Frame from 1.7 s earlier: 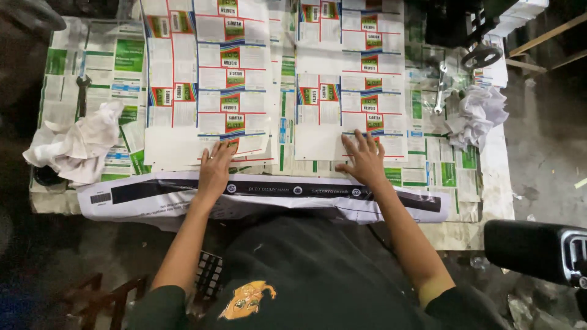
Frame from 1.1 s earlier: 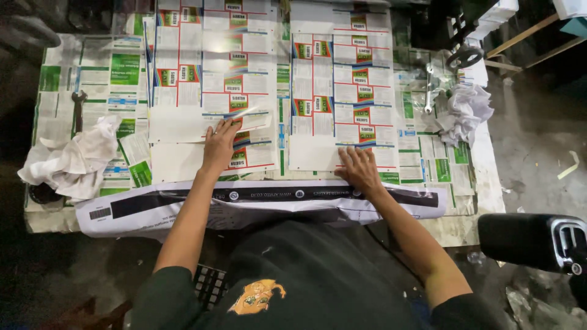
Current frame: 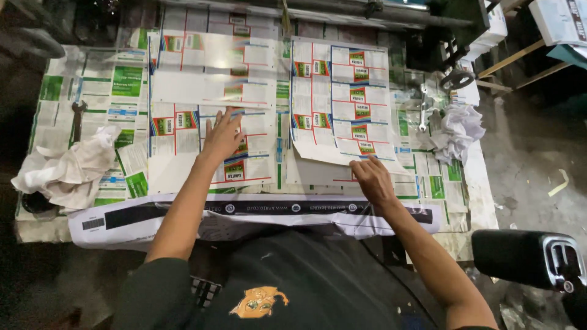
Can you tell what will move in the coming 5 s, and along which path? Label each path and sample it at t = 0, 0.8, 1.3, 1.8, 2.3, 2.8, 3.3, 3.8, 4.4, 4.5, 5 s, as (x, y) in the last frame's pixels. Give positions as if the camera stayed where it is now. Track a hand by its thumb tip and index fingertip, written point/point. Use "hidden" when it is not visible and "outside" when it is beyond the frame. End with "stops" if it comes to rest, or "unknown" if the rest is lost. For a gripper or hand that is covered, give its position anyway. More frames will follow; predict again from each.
printed packaging sheet: (344, 105) (350, 101) (339, 89) (346, 62) (346, 62) (346, 62) hidden hidden hidden hidden hidden
printed packaging sheet: (206, 128) (206, 128) (208, 110) (206, 103) (208, 100) (212, 86) (211, 69) (212, 51) hidden hidden hidden
printed packaging sheet: hidden hidden (342, 165) (342, 165) (342, 165) (346, 125) (369, 120) (346, 108) (342, 90) (343, 83) (343, 63)
printed packaging sheet: hidden hidden hidden hidden hidden (211, 172) (211, 172) (211, 172) (214, 112) (216, 108) (214, 115)
left hand: (243, 134)/(239, 114) (236, 194)/(230, 165) (225, 183)/(233, 165) (206, 160)/(208, 143) (229, 174)/(228, 155) (231, 150)/(230, 134) (232, 134)/(229, 109) (237, 199)/(232, 166) (222, 185)/(228, 173) (219, 176)/(223, 169) (215, 182)/(218, 170)
right hand: (357, 171)/(353, 165) (350, 164)/(344, 161) (338, 156)/(334, 147) (328, 162)/(332, 133) (334, 193)/(336, 169) (347, 179)/(349, 178) (371, 161)/(367, 150) (341, 180)/(338, 167) (338, 156)/(335, 144) (338, 149)/(335, 137) (329, 170)/(335, 144)

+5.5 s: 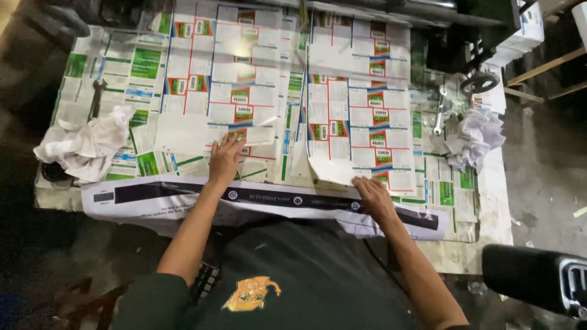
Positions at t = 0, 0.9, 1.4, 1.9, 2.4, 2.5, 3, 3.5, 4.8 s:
printed packaging sheet: (221, 73) (228, 60) (231, 28) (231, 28) hidden hidden hidden hidden hidden
printed packaging sheet: (360, 119) (359, 109) (352, 104) (348, 78) (349, 54) (349, 54) (349, 54) hidden hidden
printed packaging sheet: hidden (208, 128) (208, 128) (208, 128) (212, 91) (206, 90) (216, 83) (210, 79) (229, 59)
left hand: (240, 153)/(244, 142) (243, 129)/(249, 118) (241, 171)/(239, 141) (239, 158)/(235, 138) (230, 149)/(233, 134) (230, 149)/(236, 135) (217, 132)/(222, 124) (229, 148)/(231, 137) (243, 115)/(241, 88)
right hand: (356, 193)/(352, 179) (391, 171)/(390, 159) (355, 182)/(351, 170) (352, 144)/(349, 131) (334, 149)/(342, 122) (333, 178)/(338, 143) (340, 180)/(337, 158) (340, 185)/(345, 159) (343, 195)/(351, 173)

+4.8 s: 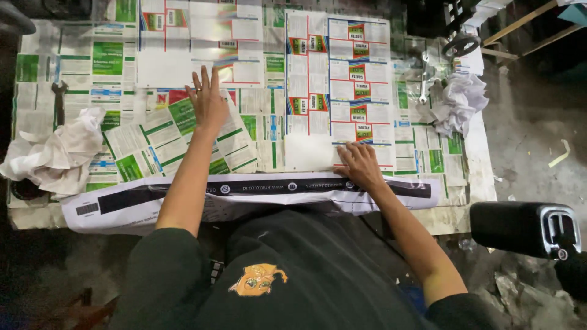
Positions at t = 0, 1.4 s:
printed packaging sheet: (339, 90) (332, 49)
left hand: (221, 99)/(215, 69) (252, 170)/(253, 166)
right hand: (335, 170)/(340, 147) (331, 106)/(327, 91)

